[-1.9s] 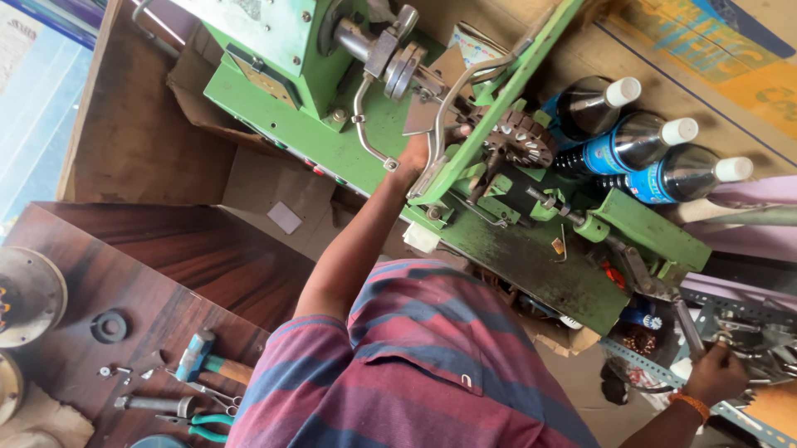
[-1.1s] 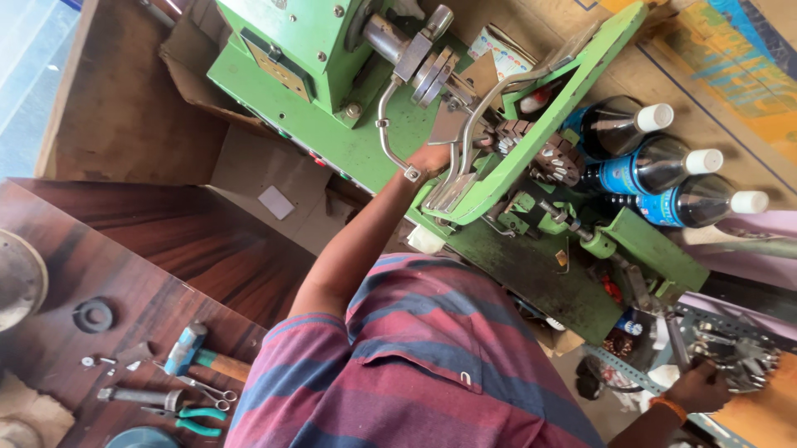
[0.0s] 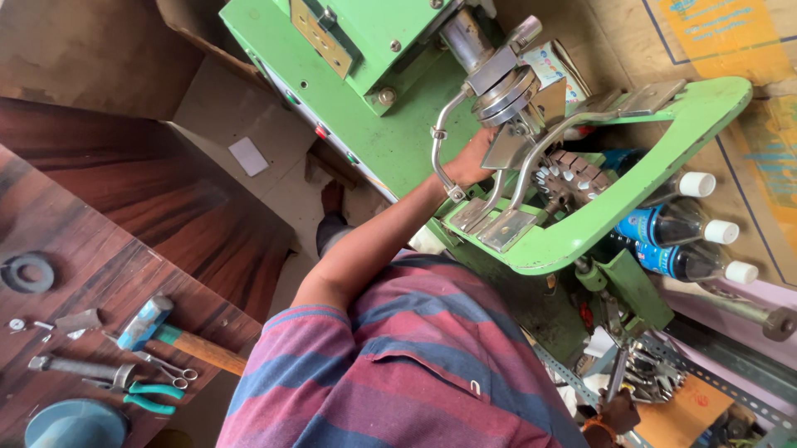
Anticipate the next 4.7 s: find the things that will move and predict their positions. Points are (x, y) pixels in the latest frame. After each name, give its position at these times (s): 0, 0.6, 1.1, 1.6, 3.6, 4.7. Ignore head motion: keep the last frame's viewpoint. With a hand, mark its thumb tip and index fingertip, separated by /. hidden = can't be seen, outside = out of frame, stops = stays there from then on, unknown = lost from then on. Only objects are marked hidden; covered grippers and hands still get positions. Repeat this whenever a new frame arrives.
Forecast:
chrome lever handle: (618, 373) (610, 373) (603, 365) (636, 396) (602, 367) (598, 372)
left hand: (521, 150)/(530, 140) (519, 162)/(527, 148) (497, 168)/(503, 160) (497, 149)/(496, 145) (443, 353)/(455, 328) (515, 227)/(540, 209)
right hand: (626, 380)/(608, 386) (609, 387)/(592, 393) (605, 373)/(591, 381) (596, 172)/(604, 149) (579, 371)/(573, 376) (541, 353)/(533, 357)

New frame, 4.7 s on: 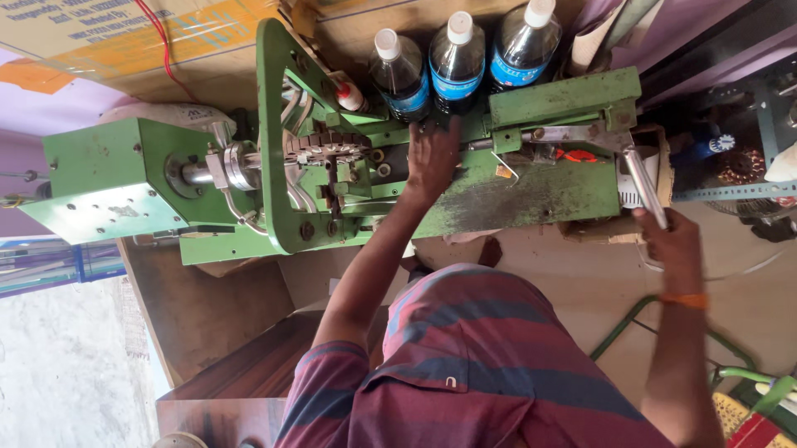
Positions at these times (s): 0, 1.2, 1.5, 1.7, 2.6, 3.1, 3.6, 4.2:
chrome lever handle: (645, 189) (583, 208) stops
curved chrome winding arm: (239, 214) (239, 214) (238, 198) (254, 207) (258, 201) (284, 183) (260, 189) (296, 161)
left hand: (460, 157)/(452, 128) (298, 242)/(279, 230) (313, 221)/(295, 206) (321, 221)/(314, 215) (323, 218)/(319, 202) (344, 172)/(346, 164) (301, 176)/(293, 155) (282, 201)/(281, 198)
right hand: (632, 214)/(637, 224) (674, 126)/(669, 135) (550, 206)/(552, 206) (545, 213)/(543, 218) (302, 209)/(308, 204) (350, 170)/(332, 154) (381, 103)/(380, 95) (381, 114)/(383, 112)

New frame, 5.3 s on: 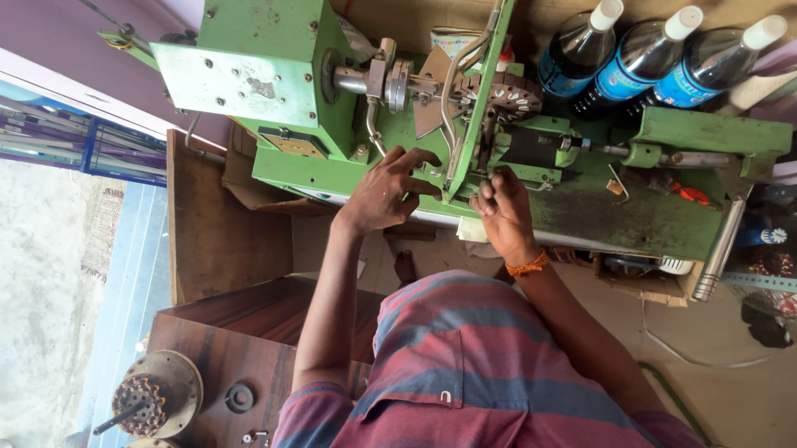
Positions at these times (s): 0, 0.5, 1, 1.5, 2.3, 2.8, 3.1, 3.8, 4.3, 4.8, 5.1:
steel ring spanner: hidden hidden (492, 180) (496, 190) (548, 188) (548, 188) (504, 183) (492, 240) (430, 255) (395, 241) (453, 202)
chrome lever handle: (720, 251) (720, 251) (720, 251) (720, 251) (754, 242) (717, 246) stops
curved chrome winding arm: (375, 136) (386, 122) (394, 104) (376, 116) (376, 116) (376, 116) (377, 121) (379, 132) (372, 135) stops
left hand: (410, 200)/(439, 196) (427, 158)/(435, 135) (380, 15)/(375, 35) (469, 256)/(477, 252) (584, 139)/(585, 137) (550, 238)/(580, 227) (431, 130)/(423, 101) (413, 189)/(434, 189) (419, 154)/(438, 135) (472, 130)/(469, 151) (478, 130)/(481, 156)
right hand: (497, 184)/(497, 186) (552, 177)/(545, 169) (511, 196)/(510, 183) (511, 205)/(518, 193) (718, 248)/(742, 273) (581, 237)/(589, 218) (517, 199)/(520, 183) (514, 279)/(519, 245) (452, 277)/(481, 237) (439, 282)/(469, 243) (480, 209)/(493, 191)

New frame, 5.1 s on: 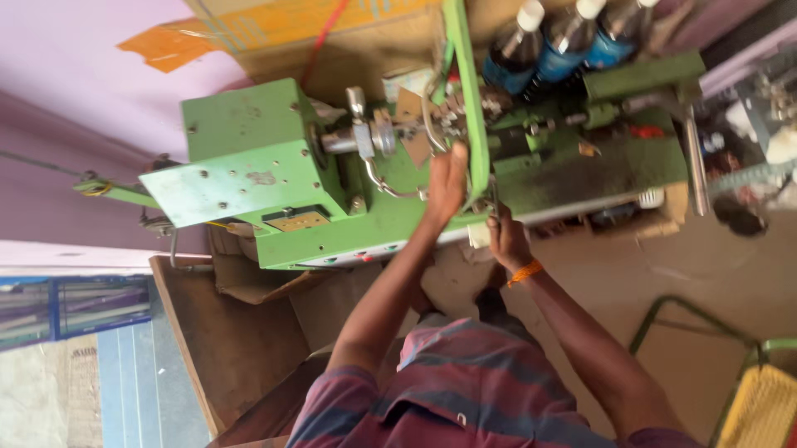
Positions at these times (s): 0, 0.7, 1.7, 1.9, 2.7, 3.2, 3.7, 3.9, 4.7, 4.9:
steel ring spanner: (494, 205) (575, 1) outside outside outside (517, 25) outside outside (660, 23) (717, 46)
left hand: (461, 144)/(469, 166) (448, 186)/(465, 157) (454, 176)/(459, 151) (460, 179)/(458, 146) (456, 167)/(445, 137) (453, 169)/(440, 140) (477, 150)/(451, 125) (480, 149)/(449, 124) (467, 163)/(450, 138) (464, 167)/(467, 150)
right hand: (486, 213)/(489, 193) (516, 82)/(523, 76) (496, 35)/(505, 52) (494, 72)/(506, 79) (513, 67)/(525, 71) (491, 110)/(501, 91) outside outside unknown

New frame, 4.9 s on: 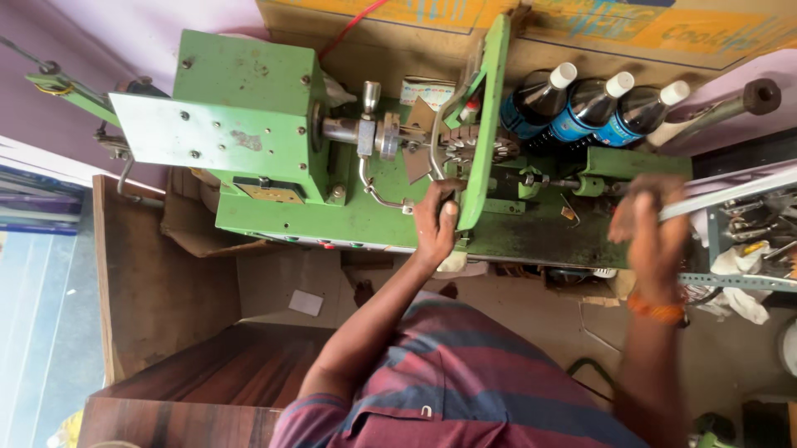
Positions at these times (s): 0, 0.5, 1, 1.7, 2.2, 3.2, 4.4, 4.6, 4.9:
steel ring spanner: (722, 195) (601, 232) (624, 290) (516, 256) (484, 253) (507, 186) (536, 168) (500, 107) (489, 114)
left hand: (452, 200)/(459, 184) (445, 189)/(446, 164) (415, 193)/(424, 176) (390, 203)/(405, 189) (388, 212)/(401, 193) (389, 206)/(406, 194) (402, 193)/(426, 192) (403, 189)/(427, 186) (400, 189)/(423, 186)
right hand: (639, 194)/(639, 189) (699, 274)/(688, 244) (586, 285)/(592, 269) (515, 267)/(507, 251) (493, 269)/(485, 263) (517, 202)/(506, 186) (561, 210)/(557, 194) (516, 141)/(516, 126) (510, 139)/(508, 126)

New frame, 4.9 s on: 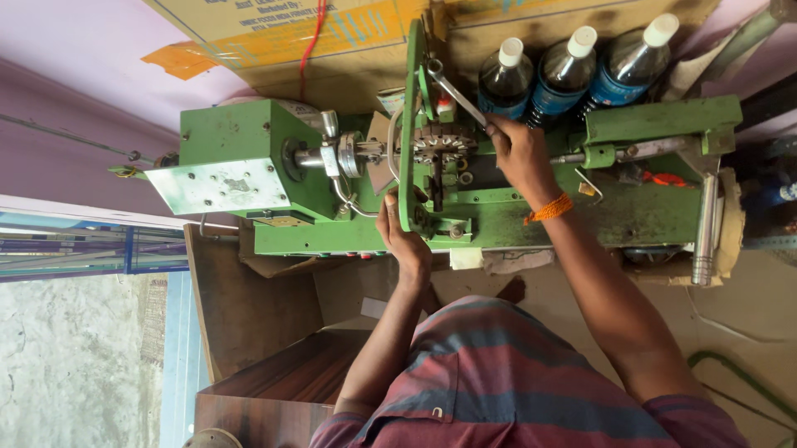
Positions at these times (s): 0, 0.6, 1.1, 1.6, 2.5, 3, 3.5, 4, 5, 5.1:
steel ring spanner: (467, 105) (505, 124) (604, 186) (565, 190) (448, 112) (441, 64) (492, 152) (531, 220) (454, 257) (452, 284)
left hand: (384, 197)/(411, 190) (373, 210)/(398, 199) (367, 217)/(386, 202) (357, 219)/(380, 201) (371, 206)/(396, 194) (389, 199)/(414, 189) (400, 192)/(422, 181) (402, 191)/(418, 182) (430, 144)/(446, 149) (433, 144)/(454, 153)
right hand: (494, 124)/(491, 111) (525, 155)/(526, 141) (591, 228)/(588, 218) (587, 234)/(591, 213) (448, 168)/(461, 130) (459, 57)/(452, 36) unknown

